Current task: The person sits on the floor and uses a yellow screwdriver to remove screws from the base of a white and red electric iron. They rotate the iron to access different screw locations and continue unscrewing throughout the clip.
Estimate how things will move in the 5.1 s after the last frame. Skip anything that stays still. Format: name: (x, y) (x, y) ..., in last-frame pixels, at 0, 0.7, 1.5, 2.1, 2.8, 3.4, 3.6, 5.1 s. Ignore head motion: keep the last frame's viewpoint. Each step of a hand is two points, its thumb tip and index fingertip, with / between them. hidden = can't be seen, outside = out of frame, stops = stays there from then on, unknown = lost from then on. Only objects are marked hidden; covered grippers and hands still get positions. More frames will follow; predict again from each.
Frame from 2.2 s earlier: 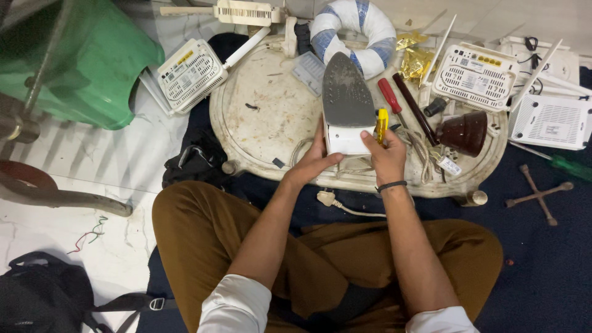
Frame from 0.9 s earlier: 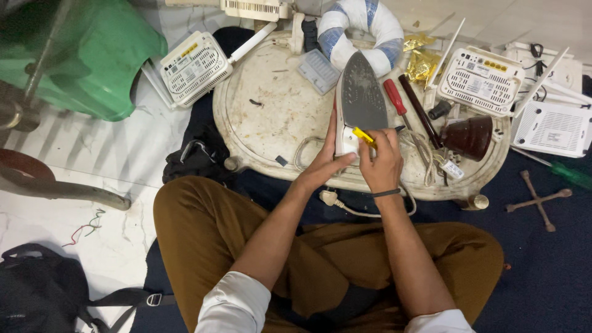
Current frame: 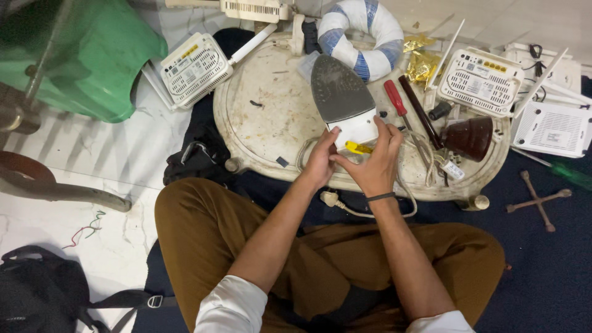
white and red electric iron: (345, 100) (345, 100) (344, 101) (346, 100) (346, 100) (340, 104) (339, 105) (329, 108)
yellow screwdriver: (359, 148) (364, 157) (388, 147) (371, 148) (370, 148) (350, 156) (349, 157) (367, 125)
white rear cover of the iron: (355, 131) (364, 131) (373, 133) (364, 127) (364, 128) (353, 135) (352, 135) (337, 142)
left hand: (335, 129)/(345, 119) (327, 121)/(353, 120) (350, 133)/(332, 109) (348, 137)/(329, 111) (345, 138)/(329, 113) (338, 124)/(323, 114) (337, 123)/(327, 115) (327, 133)/(327, 125)
right hand: (333, 158)/(378, 118) (346, 148)/(379, 123) (375, 135)/(385, 121) (350, 146)/(372, 122) (348, 146)/(372, 125) (334, 156)/(359, 129) (331, 158)/(359, 128) (363, 136)/(356, 139)

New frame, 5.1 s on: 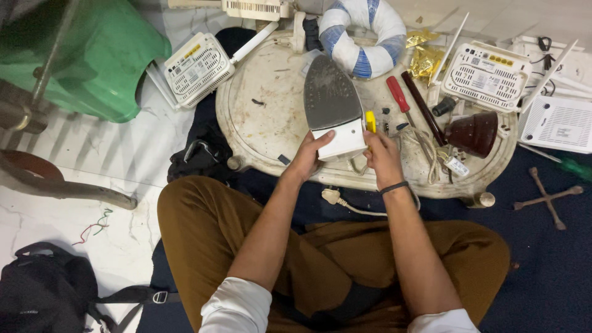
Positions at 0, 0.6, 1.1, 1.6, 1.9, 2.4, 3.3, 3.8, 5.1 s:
white and red electric iron: (333, 106) (326, 105) (319, 104) (318, 106) (318, 108) (319, 109) (324, 107) (327, 108) (345, 107)
yellow screwdriver: (371, 123) (358, 127) (349, 132) (349, 137) (344, 139) (342, 140) (359, 133) (358, 132) (380, 127)
white rear cover of the iron: (340, 141) (329, 142) (318, 143) (318, 144) (316, 143) (314, 146) (330, 146) (333, 146) (349, 146)
left hand: (331, 132)/(332, 123) (318, 131)/(320, 124) (305, 130)/(317, 129) (304, 125)/(320, 131) (303, 125)/(320, 131) (306, 129)/(320, 133) (321, 131)/(326, 130) (330, 136)/(331, 131) (345, 135)/(329, 109)
right hand: (367, 134)/(360, 137) (354, 138)/(353, 128) (338, 141)/(343, 126) (342, 143)/(344, 127) (339, 144)/(341, 128) (335, 144)/(339, 126) (349, 136)/(349, 136) (353, 140)/(351, 135) (370, 132)/(367, 133)

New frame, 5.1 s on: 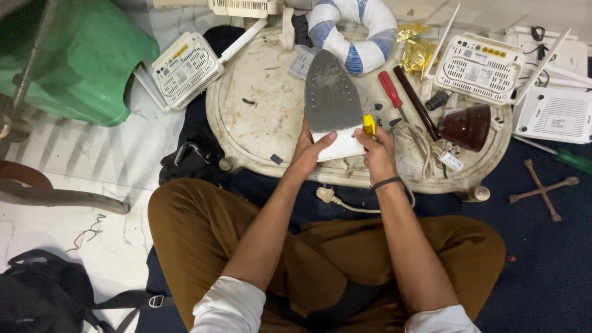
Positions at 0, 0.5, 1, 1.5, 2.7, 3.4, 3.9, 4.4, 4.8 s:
yellow screwdriver: (369, 126) (367, 123) (370, 124) (372, 124) (362, 127) (365, 134) (361, 139) (362, 135) (365, 134)
left hand: (334, 135)/(318, 108) (327, 134)/(319, 109) (330, 132)/(312, 103) (333, 145)/(334, 123) (330, 142)/(325, 125) (331, 142)/(329, 125) (311, 126)/(327, 124) (327, 136)/(327, 122) (327, 135)/(330, 123)
right hand: (359, 131)/(356, 132) (358, 127)/(353, 139) (360, 127)/(356, 142) (361, 130)/(359, 138) (352, 140)/(354, 146) (356, 142)/(358, 152) (348, 150)/(352, 150) (352, 146)/(352, 133) (353, 147)/(356, 129)

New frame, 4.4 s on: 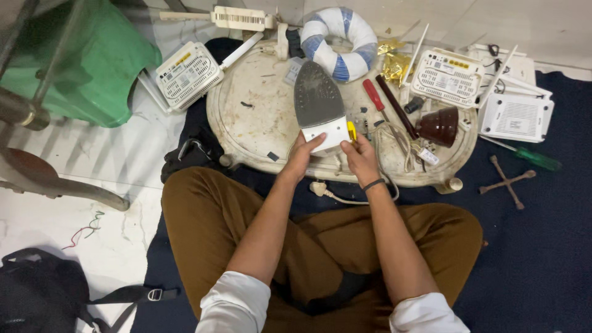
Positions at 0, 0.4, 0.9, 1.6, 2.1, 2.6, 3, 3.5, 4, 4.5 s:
yellow screwdriver: (352, 132) (354, 131) (403, 117) (384, 116) (365, 131) (373, 121) (380, 112) (348, 142) (331, 132) (335, 130)
white rear cover of the iron: (327, 135) (328, 133) (326, 130) (319, 121) (306, 119) (328, 124) (324, 120) (325, 120) (330, 120) (330, 120)
left hand: (322, 133)/(320, 123) (322, 132)/(323, 124) (300, 123)/(322, 117) (298, 121)/(322, 114) (289, 124)/(313, 115) (301, 125)/(327, 120) (294, 122)/(326, 116) (291, 127)/(325, 117) (296, 125)/(331, 119) (296, 123)/(333, 119)
right hand: (343, 141)/(342, 131) (344, 142)/(346, 129) (396, 126)/(396, 108) (395, 125)/(379, 113) (359, 130)/(365, 127) (350, 128)/(351, 129) (367, 120)/(370, 118) (353, 119)/(358, 114) (336, 125)/(341, 120) (340, 124)/(341, 115)

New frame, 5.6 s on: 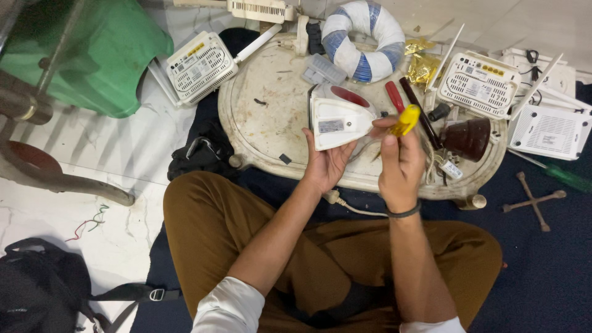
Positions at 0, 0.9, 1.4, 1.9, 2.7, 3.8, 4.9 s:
yellow screwdriver: (405, 122) (379, 154) (376, 152) (383, 146) (374, 142) stops
right hand: (384, 134)/(381, 124) (360, 145)/(369, 139) (359, 143)/(367, 136) (361, 136)/(374, 131) (363, 139)/(362, 125) (360, 141)/(365, 129) (358, 139)/(369, 129)

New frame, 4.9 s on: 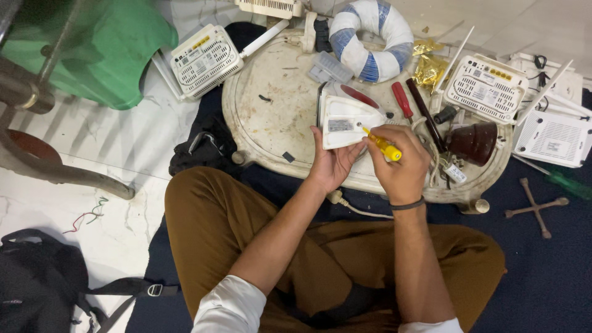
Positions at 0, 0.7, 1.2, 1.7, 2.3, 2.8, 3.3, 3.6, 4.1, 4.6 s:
yellow screwdriver: (383, 146) (377, 149) (382, 144) (391, 142) (395, 142) (393, 142) (392, 142) (392, 145) (389, 148) (387, 147)
right hand: (367, 139)/(379, 129) (359, 138)/(377, 137) (369, 141)/(372, 127) (374, 137)/(381, 127) (379, 136)/(381, 128) (378, 136)/(379, 129) (377, 137)/(379, 129) (376, 139)/(379, 130) stops

